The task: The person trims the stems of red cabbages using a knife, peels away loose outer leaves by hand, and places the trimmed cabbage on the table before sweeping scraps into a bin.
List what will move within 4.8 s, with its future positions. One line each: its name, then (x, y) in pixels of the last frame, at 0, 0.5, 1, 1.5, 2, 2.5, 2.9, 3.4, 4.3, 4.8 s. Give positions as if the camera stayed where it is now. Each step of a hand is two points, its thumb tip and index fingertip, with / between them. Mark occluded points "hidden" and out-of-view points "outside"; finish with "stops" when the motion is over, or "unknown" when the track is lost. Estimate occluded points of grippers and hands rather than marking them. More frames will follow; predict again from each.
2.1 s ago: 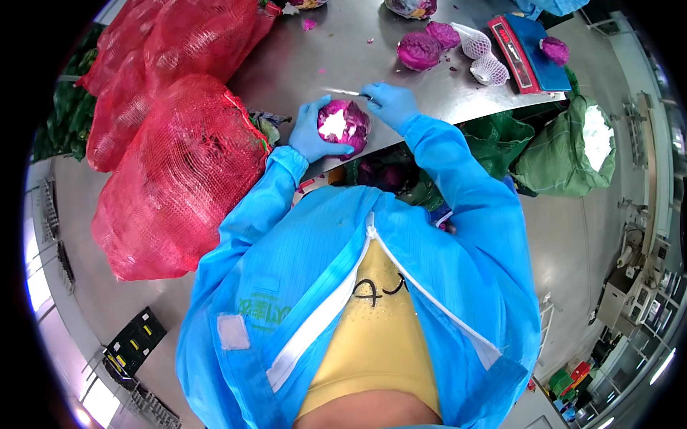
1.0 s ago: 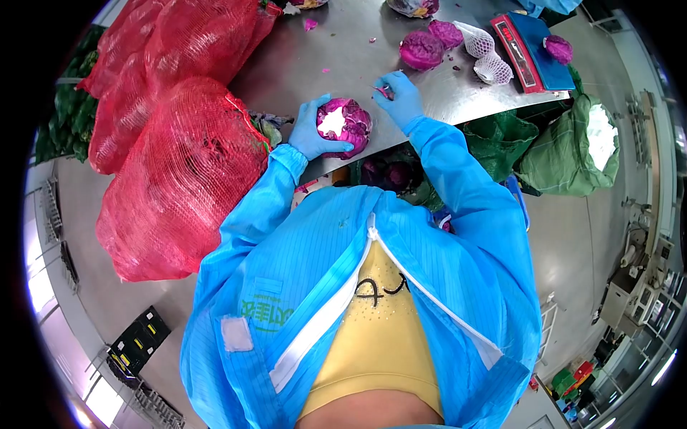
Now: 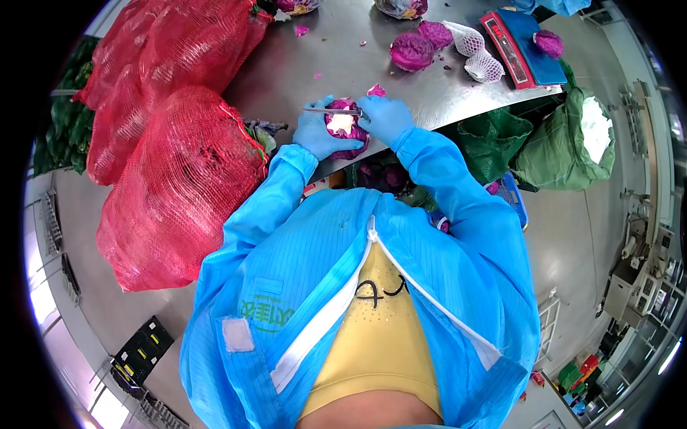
red cabbage: (346, 129) (337, 132) (331, 137) (326, 136) (327, 136) (323, 136) (319, 136) (331, 140) (342, 132) (349, 128)
small knife: (346, 112) (393, 103) (389, 94) (356, 109) (365, 113) (366, 120) (354, 122) (424, 130) (353, 130) (359, 123)
torn purple cabbage leaf: hidden (373, 110) (379, 104) (400, 120) (400, 120) (400, 120) (400, 120) (444, 141) hidden hidden
large purple cabbage leaf: hidden hidden hidden hidden (351, 112) (347, 116) (347, 116) (406, 139) hidden hidden
left hand: (353, 146)/(328, 101) (343, 152)/(317, 104) (337, 159)/(311, 111) (331, 158)/(303, 113) (331, 158)/(302, 113) (327, 157)/(292, 120) (328, 141)/(285, 128) (324, 141)/(310, 120) (352, 155)/(317, 107) (362, 151)/(323, 102)
right hand: (359, 118)/(360, 108) (388, 109)/(391, 100) (374, 118)/(382, 112) (351, 131)/(354, 112) (355, 125)/(360, 114) (352, 136)/(354, 128) (347, 134)/(353, 128) (412, 146)/(419, 144) (361, 144)/(367, 116) (366, 134)/(368, 112)

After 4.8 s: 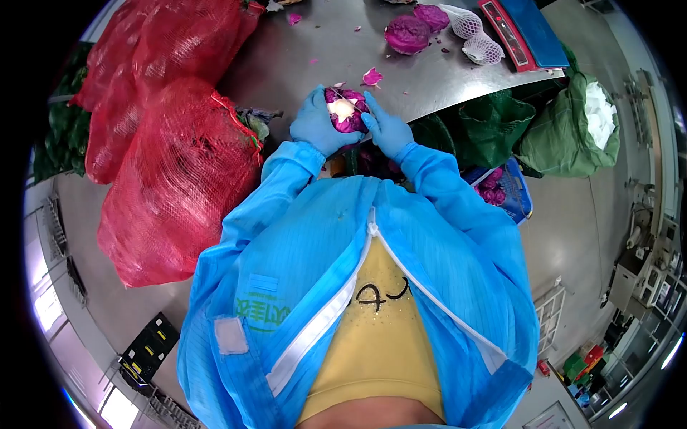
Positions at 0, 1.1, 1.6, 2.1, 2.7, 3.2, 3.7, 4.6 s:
red cabbage: (345, 113) (350, 110) (352, 107) (354, 113) (326, 124) (330, 119) (337, 114) (345, 109)
small knife: (354, 107) (360, 95) (364, 84) (388, 95) (410, 107) (348, 98) (344, 93) (352, 85)
purple cabbage leaf: hidden hidden hidden (381, 93) (401, 108) (394, 125) stops
left hand: (358, 135)/(316, 87) (366, 122)/(321, 82) (369, 123)/(324, 78) (369, 128)/(323, 84) (334, 149)/(289, 114) (334, 143)/(300, 103) (347, 135)/(304, 91) (355, 130)/(318, 85)
right hand: (361, 118)/(364, 96) (366, 106)/(371, 91) (373, 99)/(372, 91) (385, 80)/(380, 84) (395, 116)/(406, 110) (357, 114)/(356, 88) (353, 100)/(349, 84) (360, 95)/(359, 83)

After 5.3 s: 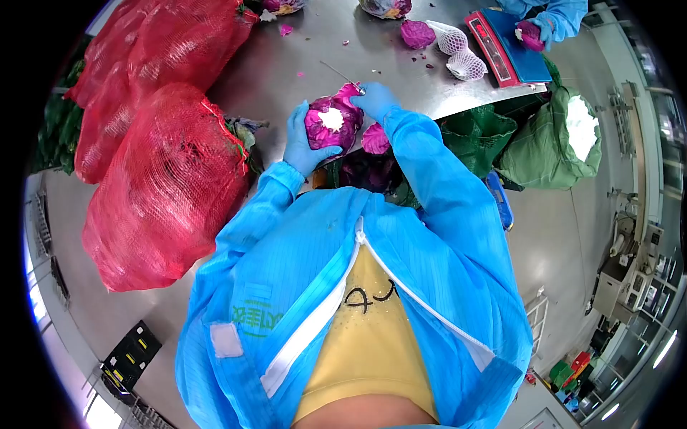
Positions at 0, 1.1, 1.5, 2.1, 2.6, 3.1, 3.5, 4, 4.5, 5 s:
red cabbage: (332, 127) (316, 139) (318, 143) (305, 140) (322, 139) (321, 140) (321, 137) (321, 135) (326, 133) (329, 132)
small knife: (350, 82) (321, 94) (320, 95) (364, 150) (335, 129) (333, 133) (330, 125) (327, 120) (335, 114) (341, 104)
broad purple cabbage leaf: (349, 95) (352, 124) (353, 133) (341, 166) (337, 177) stops
left hand: (338, 152)/(303, 103) (320, 172)/(291, 118) (322, 176)/(294, 123) (318, 145)/(267, 123) (333, 161)/(298, 117) (331, 162)/(295, 118) (333, 158)/(294, 117) (334, 154)/(293, 117) (339, 152)/(296, 117) (342, 151)/(297, 115)
right hand: (349, 100)/(356, 95) (319, 112)/(322, 105) (333, 112)/(336, 105) (346, 159)/(354, 152) (345, 143)/(346, 117) (343, 143)/(342, 119) (339, 134)/(340, 113) (337, 131)/(340, 112) (344, 126)/(344, 113) (350, 116)/(349, 116)

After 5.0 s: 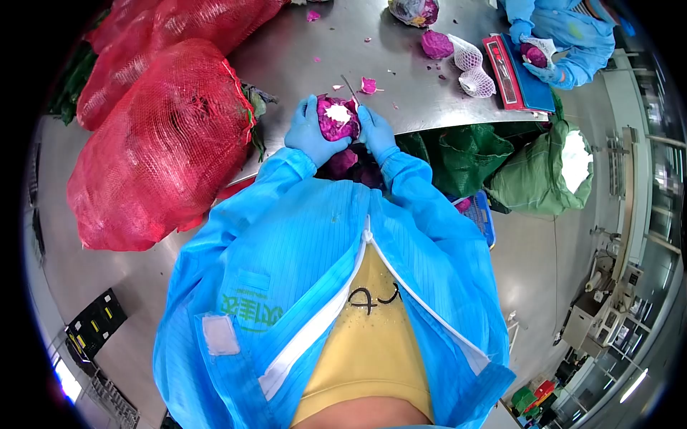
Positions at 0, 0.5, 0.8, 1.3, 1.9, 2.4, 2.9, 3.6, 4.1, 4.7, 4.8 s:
red cabbage: (337, 119) (331, 126) (322, 127) (322, 121) (321, 121) (323, 121) (326, 121) (322, 119) (326, 121) (337, 126) (339, 128)
small knife: (353, 95) (370, 91) (371, 105) (344, 111) (343, 111) (352, 100) (351, 103) (364, 124) (408, 112) (358, 101) (359, 100)
ragged purple cabbage leaf: hidden (360, 117) (361, 114) (389, 108) (389, 108) (389, 108) (389, 108) (389, 108) (375, 121) hidden hidden
left hand: (347, 138)/(310, 96) (339, 148)/(308, 102) (328, 146)/(295, 102) (327, 141)/(296, 99) (324, 140)/(299, 97) (326, 141)/(300, 98) (330, 141)/(301, 98) (328, 140)/(298, 98) (333, 137)/(296, 97) (346, 150)/(311, 103) (346, 153)/(314, 104)
right hand: (360, 108)/(358, 109) (368, 108)/(374, 107) (369, 108)/(379, 106) (333, 133)/(342, 109) (339, 134)/(341, 113) (343, 131)/(346, 120) (345, 124)/(351, 103) (350, 136)/(353, 130) (388, 126)/(390, 122) (347, 120)/(354, 119) (348, 119)/(353, 124)

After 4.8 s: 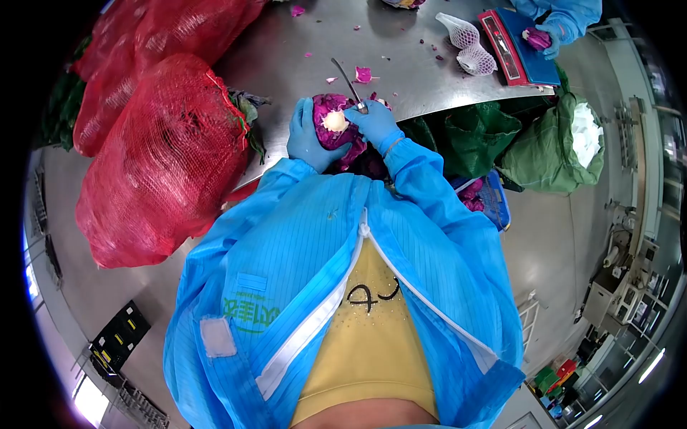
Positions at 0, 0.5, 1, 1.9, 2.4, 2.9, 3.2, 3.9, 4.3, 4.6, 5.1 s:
red cabbage: (336, 122) (342, 124) (338, 120) (319, 117) (324, 116) (320, 122) (308, 116) (303, 115) (307, 115) (320, 120) (318, 120)
small knife: (353, 91) (362, 93) (390, 82) (403, 115) (363, 86) (361, 102) (360, 90) (357, 114) (366, 94) (355, 97) (347, 92)
large crumpled cabbage leaf: hidden hidden hidden (364, 122) (360, 145) (360, 145) (353, 127) (345, 123) (354, 116) (360, 134) (360, 134)
right hand: (344, 112)/(351, 116) (349, 114)/(356, 121) (359, 106)/(365, 105) (392, 117)/(400, 118) (351, 95)/(350, 99) (348, 107)/(355, 108) (356, 112)/(363, 102) (340, 129)/(350, 110) (365, 117)/(373, 100) (340, 104)/(346, 89) (337, 108)/(343, 96)

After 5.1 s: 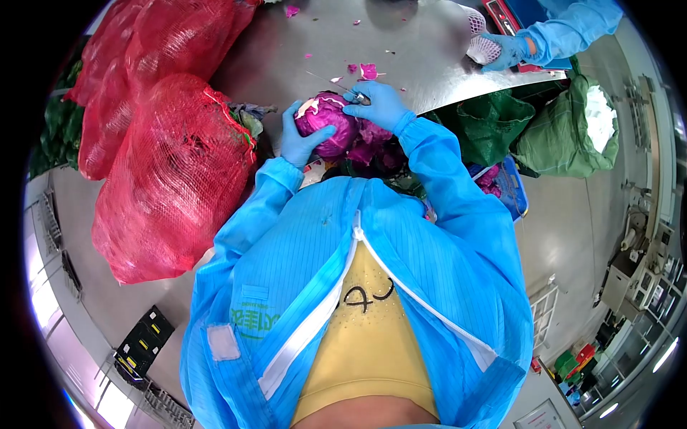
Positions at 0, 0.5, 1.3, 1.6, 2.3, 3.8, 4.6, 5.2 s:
red cabbage: (326, 124) (330, 125) (336, 125) (334, 130) (327, 137) (302, 150) (331, 135) (334, 132)
small knife: (353, 93) (348, 102) (372, 89) (399, 93) (373, 100) (364, 103) (418, 95) (358, 102)
crinkled purple cabbage leaf: hidden hidden (355, 104) (381, 107) hidden (392, 114) (409, 113) hidden
curled purple cabbage leaf: hidden hidden hidden hidden (356, 111) (339, 124) (387, 134) hidden
left hand: (333, 130)/(301, 103) (343, 132)/(309, 103) (348, 138)/(315, 98) (344, 146)/(312, 102) (336, 161)/(308, 111) (303, 151)/(271, 138) (308, 116)/(335, 119) (311, 116)/(339, 120)
right hand: (344, 111)/(349, 98) (354, 110)/(357, 97) (355, 91)/(362, 88) (384, 95)/(390, 92) (363, 104)/(369, 98) (344, 126)/(351, 106) (404, 115)/(431, 93) (363, 117)/(366, 105)

